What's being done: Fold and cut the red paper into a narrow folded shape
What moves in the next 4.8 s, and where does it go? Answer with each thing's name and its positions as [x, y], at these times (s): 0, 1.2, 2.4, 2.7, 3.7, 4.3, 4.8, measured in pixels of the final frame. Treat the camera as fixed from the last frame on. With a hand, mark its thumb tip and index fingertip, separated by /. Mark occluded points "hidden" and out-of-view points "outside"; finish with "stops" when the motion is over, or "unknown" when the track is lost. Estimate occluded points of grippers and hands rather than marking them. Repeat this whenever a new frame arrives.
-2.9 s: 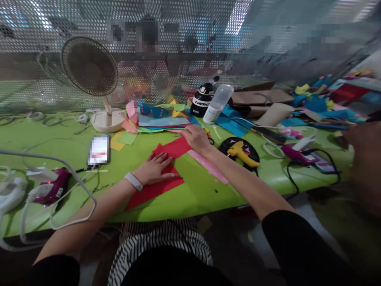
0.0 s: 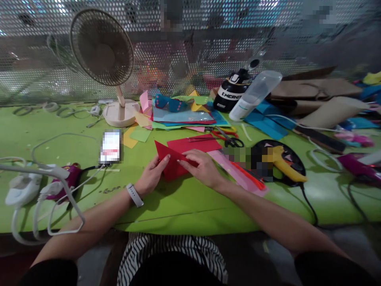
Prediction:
red paper folded into a triangle: [171, 162] [173, 162] [178, 154] [176, 154] [165, 144] [167, 146] [167, 148]
left hand: [170, 157]/[173, 152] [170, 157]/[173, 154] [181, 173]/[178, 162] [180, 172]/[177, 160] [171, 161]/[167, 153] [178, 163]/[170, 152] [176, 164]/[167, 151]
right hand: [179, 162]/[181, 164] [182, 160]/[186, 158] [186, 174]/[187, 165] [186, 174]/[183, 163] [206, 151]/[204, 143] [183, 158]/[181, 158] [188, 155]/[190, 158]

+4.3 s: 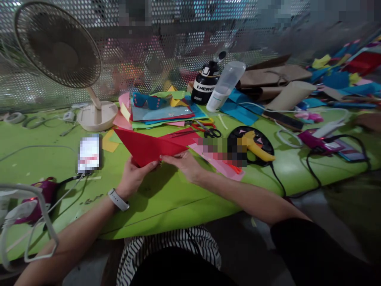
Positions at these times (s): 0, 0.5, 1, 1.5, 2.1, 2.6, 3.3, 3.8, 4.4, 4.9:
red paper folded into a triangle: [146, 148] [146, 149] [148, 149] [165, 142] [145, 153] [148, 147] [155, 155] [166, 160] [171, 159] [168, 169]
left hand: [158, 163]/[151, 153] [156, 164]/[148, 152] [154, 165]/[144, 146] [145, 157]/[129, 134] [141, 158]/[138, 141] [141, 156]/[131, 136] [137, 158]/[131, 157] [133, 170]/[141, 172] [159, 184]/[171, 176] [168, 199]/[170, 182]
right hand: [161, 158]/[161, 157] [167, 153]/[170, 156] [164, 159]/[171, 163] [168, 155]/[177, 162] [165, 168]/[167, 171] [170, 159]/[176, 165] [182, 165]/[163, 153] [185, 166]/[172, 168] [184, 177]/[173, 177] [183, 184]/[172, 179]

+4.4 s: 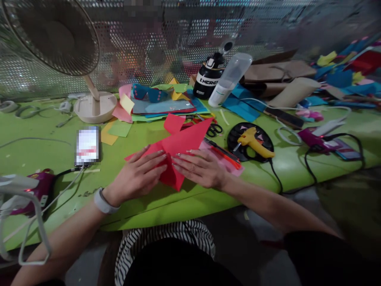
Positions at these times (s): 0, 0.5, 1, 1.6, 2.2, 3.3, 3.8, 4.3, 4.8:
red paper folded into a triangle: [171, 153] [168, 163] [169, 164] [166, 174] [150, 155] [161, 157] [161, 156] stops
left hand: [159, 177]/[171, 170] [168, 193]/[170, 176] [169, 194]/[169, 178] [162, 175]/[160, 176] [142, 180]/[155, 165] [157, 172]/[158, 173] [156, 168]/[152, 171] [165, 180]/[170, 164] [170, 187]/[168, 161]
right hand: [184, 171]/[173, 171] [182, 178]/[172, 173] [184, 177]/[174, 171] [171, 172]/[177, 171] [172, 165]/[160, 157] [171, 169]/[171, 170] [173, 167]/[177, 168] stops

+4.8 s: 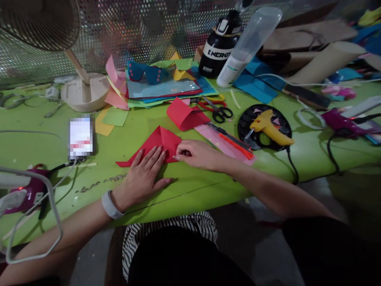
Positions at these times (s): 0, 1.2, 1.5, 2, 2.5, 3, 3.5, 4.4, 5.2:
left hand: [172, 181]/[169, 153] [171, 182]/[169, 155] [172, 184]/[167, 155] [170, 183]/[162, 155] [162, 186]/[155, 155] [157, 192]/[144, 157] [184, 197]/[155, 158] [194, 197]/[159, 157] [153, 170]/[152, 158]
right hand: [176, 156]/[179, 159] [162, 191]/[165, 155] [162, 192]/[167, 155] [163, 191]/[166, 155] [161, 192]/[165, 155] [191, 187]/[195, 150] [190, 184]/[195, 152] [193, 187]/[197, 152] [187, 166]/[178, 160]

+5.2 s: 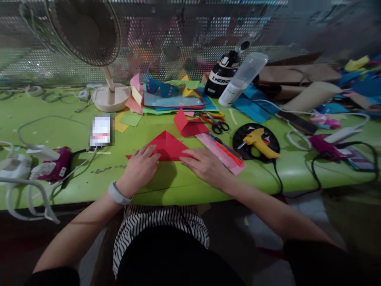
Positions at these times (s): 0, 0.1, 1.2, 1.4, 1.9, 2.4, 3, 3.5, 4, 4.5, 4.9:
left hand: [158, 162]/[157, 153] [160, 160]/[164, 155] [158, 156]/[151, 159] [157, 156]/[151, 159] [150, 157]/[142, 160] [141, 159]/[134, 162] [134, 160]/[130, 163] [151, 167]/[165, 158] [183, 192]/[162, 157] [168, 188]/[144, 159] [157, 164]/[158, 158]
right hand: [186, 162]/[180, 158] [178, 161]/[175, 157] [184, 161]/[193, 159] [192, 162]/[200, 160] [193, 162]/[202, 161] [192, 163]/[202, 161] [192, 163]/[202, 161] [192, 162]/[202, 160] [192, 163]/[201, 162] [185, 162]/[181, 158] [176, 157]/[173, 157]

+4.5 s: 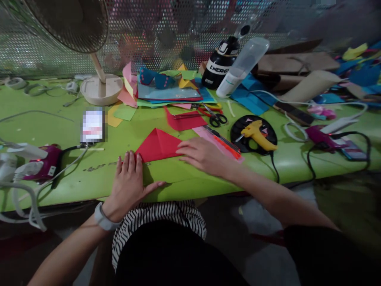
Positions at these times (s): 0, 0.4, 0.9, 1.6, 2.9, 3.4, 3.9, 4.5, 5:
red paper folded into a triangle: [158, 146] [161, 141] [162, 138] [161, 138] [163, 138] [160, 135] [160, 136] [160, 139] [160, 141]
left hand: [164, 184]/[139, 155] [153, 160]/[153, 154] [155, 152]/[157, 152] [151, 146]/[152, 148] [170, 166]/[168, 143] [167, 167]/[165, 144] [170, 170]/[165, 145] [160, 173]/[148, 144] [144, 170]/[129, 145]
right hand: [181, 157]/[178, 153] [172, 153]/[169, 152] [173, 152]/[170, 152] [171, 146]/[174, 147] [185, 142]/[188, 143] [155, 169]/[160, 143] [159, 173]/[163, 144] [174, 169]/[178, 140] [185, 165]/[188, 143]

